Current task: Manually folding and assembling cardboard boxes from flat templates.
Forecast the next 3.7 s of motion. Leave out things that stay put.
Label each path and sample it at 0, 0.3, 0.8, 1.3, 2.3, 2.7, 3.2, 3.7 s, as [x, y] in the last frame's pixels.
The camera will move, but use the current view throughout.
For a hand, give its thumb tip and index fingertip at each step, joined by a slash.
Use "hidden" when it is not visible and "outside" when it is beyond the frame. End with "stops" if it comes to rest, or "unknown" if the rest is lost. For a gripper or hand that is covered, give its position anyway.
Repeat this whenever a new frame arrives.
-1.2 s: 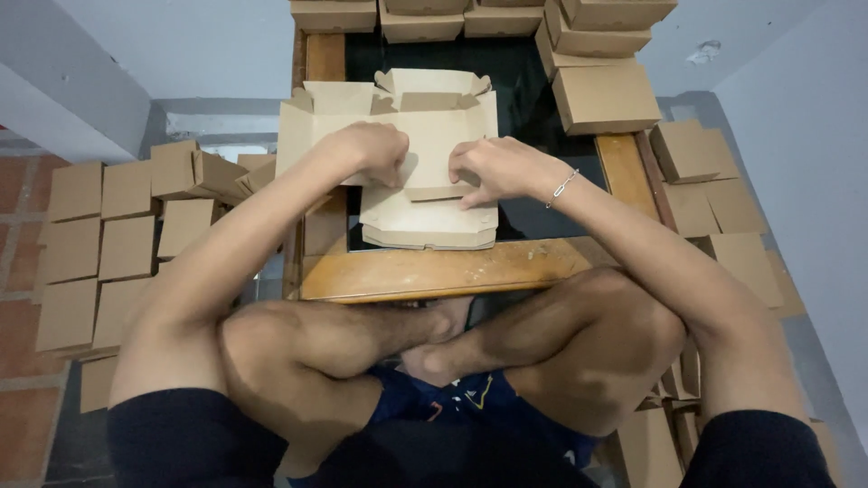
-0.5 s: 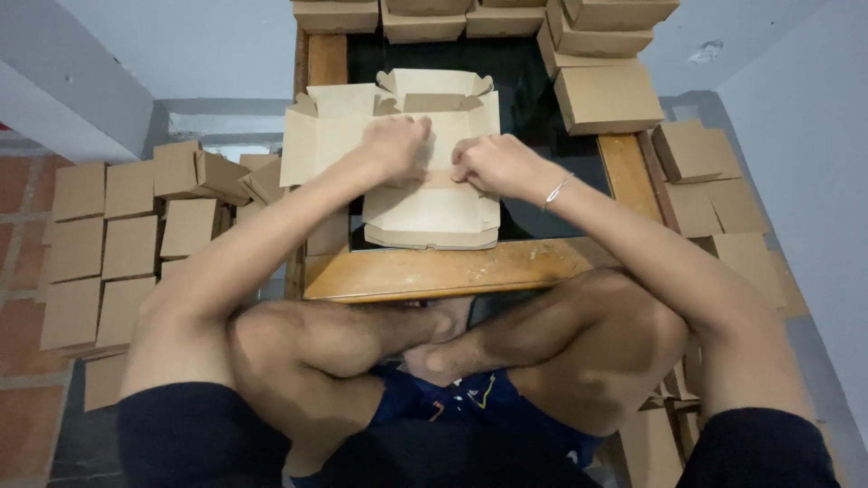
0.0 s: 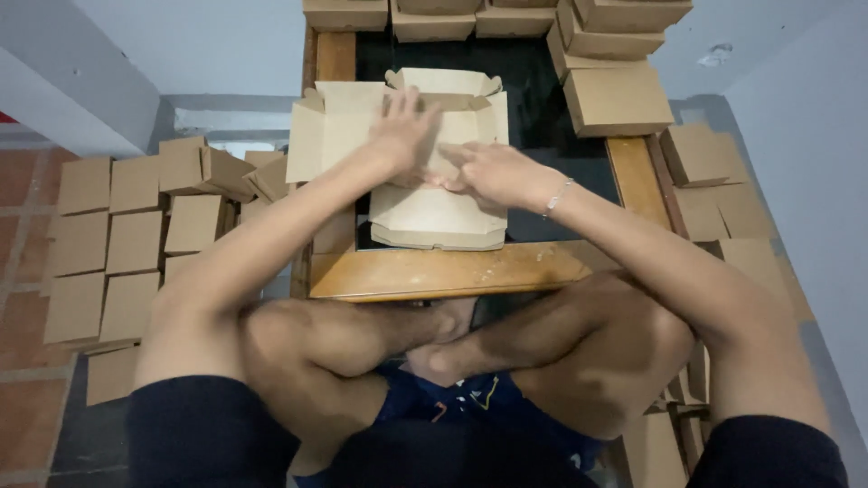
flat cardboard box template: [389, 137] [382, 137] [383, 140] [364, 141] stops
left hand: [433, 190]/[435, 109] [410, 183]/[413, 102] [438, 196]/[443, 151] [434, 181]/[428, 175] [451, 189]/[446, 178] [445, 195]/[443, 180] [445, 181]/[441, 179] [353, 216]/[350, 167]
right hand: [466, 186]/[448, 187] [478, 189]/[456, 192] [498, 209]/[477, 188] [474, 199]/[467, 183] [458, 185]/[464, 164] [467, 185]/[468, 166] [470, 183]/[470, 167] [481, 176]/[481, 165]

